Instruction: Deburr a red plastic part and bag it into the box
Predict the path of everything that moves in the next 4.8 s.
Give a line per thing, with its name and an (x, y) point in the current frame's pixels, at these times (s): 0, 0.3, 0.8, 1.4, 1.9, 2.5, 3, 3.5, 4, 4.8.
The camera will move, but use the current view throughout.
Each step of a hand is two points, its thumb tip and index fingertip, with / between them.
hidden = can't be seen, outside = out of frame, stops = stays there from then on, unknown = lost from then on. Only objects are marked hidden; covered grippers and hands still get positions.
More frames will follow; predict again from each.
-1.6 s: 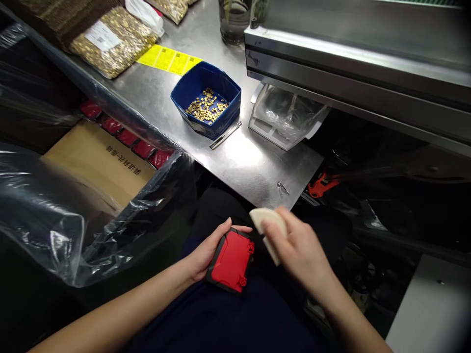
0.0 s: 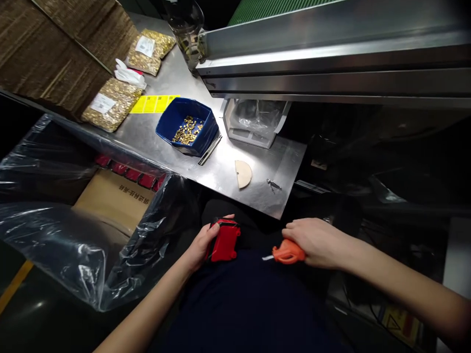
red and black plastic housing: (224, 240) (224, 242) (235, 259) (235, 235) (235, 237) (249, 245) (252, 239) (272, 216) (266, 190) (271, 185)
orange air blow gun: (288, 253) (263, 249) (294, 248) (287, 258) (291, 246) (310, 172) (318, 169) stops
small clear plastic bag: hidden hidden hidden hidden hidden hidden hidden hidden (254, 118) (256, 150)
left hand: (221, 222)/(232, 217) (221, 223)/(232, 218) (233, 284)/(246, 229) (242, 253)/(230, 207) (232, 253)/(243, 215) (246, 220)/(260, 219) (253, 216)/(261, 215) (265, 198)/(266, 205) (256, 129)/(252, 129) (241, 150)/(240, 163)
right hand: (300, 251)/(296, 249) (280, 249)/(283, 249) (310, 257)/(314, 261) (309, 269)/(305, 271) (313, 250)/(307, 250) (317, 172)/(310, 163) (318, 190)/(318, 181) (278, 216)/(270, 221) (280, 197)/(285, 197) (270, 163)/(275, 154)

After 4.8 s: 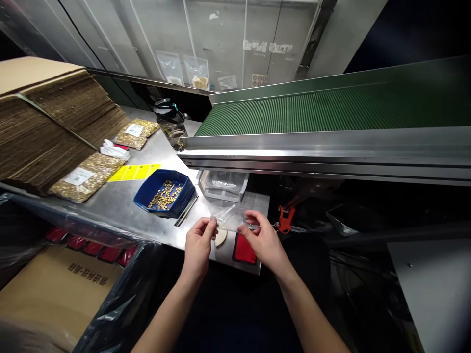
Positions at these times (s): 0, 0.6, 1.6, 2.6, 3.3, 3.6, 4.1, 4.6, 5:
red and black plastic housing: (246, 248) (246, 248) (246, 248) (248, 300) (262, 294) (261, 277) (242, 284) (232, 289) (242, 298)
small clear plastic bag: (230, 216) (262, 241) (240, 300) (243, 280) (253, 278) (259, 272) (241, 278) (234, 283) (246, 296)
left hand: (217, 218)/(217, 228) (249, 237)/(240, 228) (227, 303)/(224, 313) (232, 281)/(225, 302) (257, 297)/(263, 291) (269, 309)/(280, 310) (242, 266)/(235, 258) (221, 287)/(230, 264) (222, 308)/(228, 297)
right hand: (241, 227)/(245, 216) (251, 245)/(249, 248) (243, 284)/(248, 293) (271, 326)/(267, 327) (266, 309)/(266, 315) (270, 293)/(265, 296) (271, 300)/(270, 306) (251, 285)/(240, 276) (260, 294)/(250, 286)

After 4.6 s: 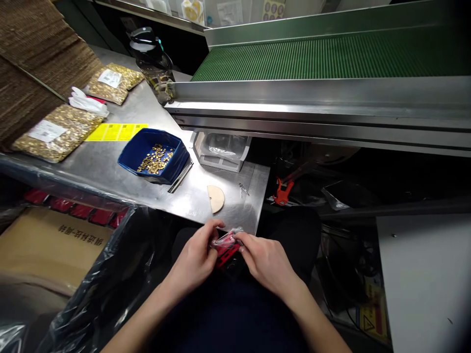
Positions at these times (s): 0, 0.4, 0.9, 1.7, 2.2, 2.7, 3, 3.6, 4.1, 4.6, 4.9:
red and black plastic housing: (227, 251) (237, 259) (238, 264) (245, 261) (234, 252) (223, 256) (220, 270) (220, 266) (215, 285) (216, 267) (228, 268)
small clear plastic bag: (228, 246) (239, 257) (241, 267) (247, 262) (246, 250) (236, 254) (233, 260) (228, 262) (220, 279) (220, 269) (231, 266)
left hand: (214, 250)/(224, 229) (216, 267)/(221, 259) (226, 257)/(229, 243) (250, 309)/(247, 231) (224, 270)/(238, 227) (228, 286)/(230, 233) (218, 276)/(237, 244) (239, 267)/(234, 257) (231, 253)/(229, 257) (231, 296)/(223, 241) (224, 295)/(220, 242)
right hand: (245, 248)/(234, 240) (254, 256)/(244, 249) (257, 267)/(248, 262) (256, 263)/(258, 267) (266, 242)/(267, 245) (276, 231)/(274, 220) (251, 265)/(260, 213) (235, 244)/(238, 256) (241, 268)/(225, 246) (229, 264)/(231, 272) (237, 259)/(239, 270)

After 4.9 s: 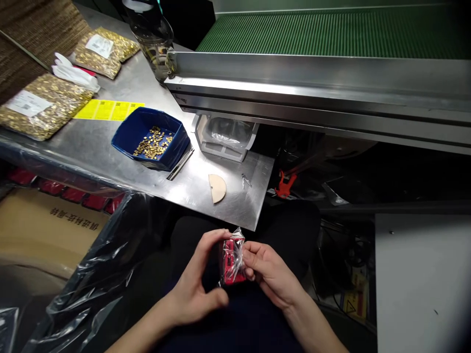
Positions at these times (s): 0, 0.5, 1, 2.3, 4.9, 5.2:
red and black plastic housing: (233, 261) (226, 240) (256, 243) (238, 237) (93, 243) hidden
small clear plastic bag: (233, 258) (226, 240) (255, 246) (238, 234) (93, 243) hidden
left hand: (226, 287)/(222, 234) (236, 263)/(229, 216) (229, 251)/(242, 262) (229, 236)/(232, 223) (97, 231)/(93, 233) (36, 194)/(45, 194)
right hand: (240, 251)/(241, 262) (244, 250)/(242, 258) (262, 230)/(264, 237) (241, 256)/(243, 255) (228, 217)/(230, 217) (228, 213)/(228, 214)

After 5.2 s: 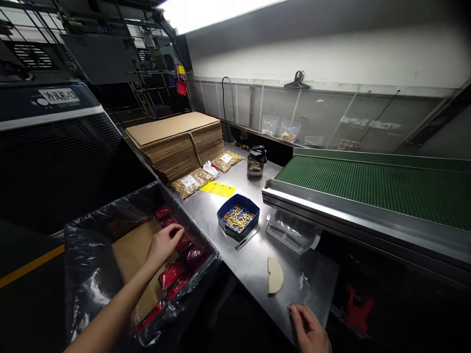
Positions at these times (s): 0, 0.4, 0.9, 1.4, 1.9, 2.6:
small brass insert: hidden hidden hidden (256, 217) (283, 251) (347, 332)
left hand: (186, 230)/(186, 230) (244, 216)/(241, 214) (241, 215)/(239, 213) (261, 218)/(257, 220) (337, 308)/(332, 305) (357, 336)/(346, 315)

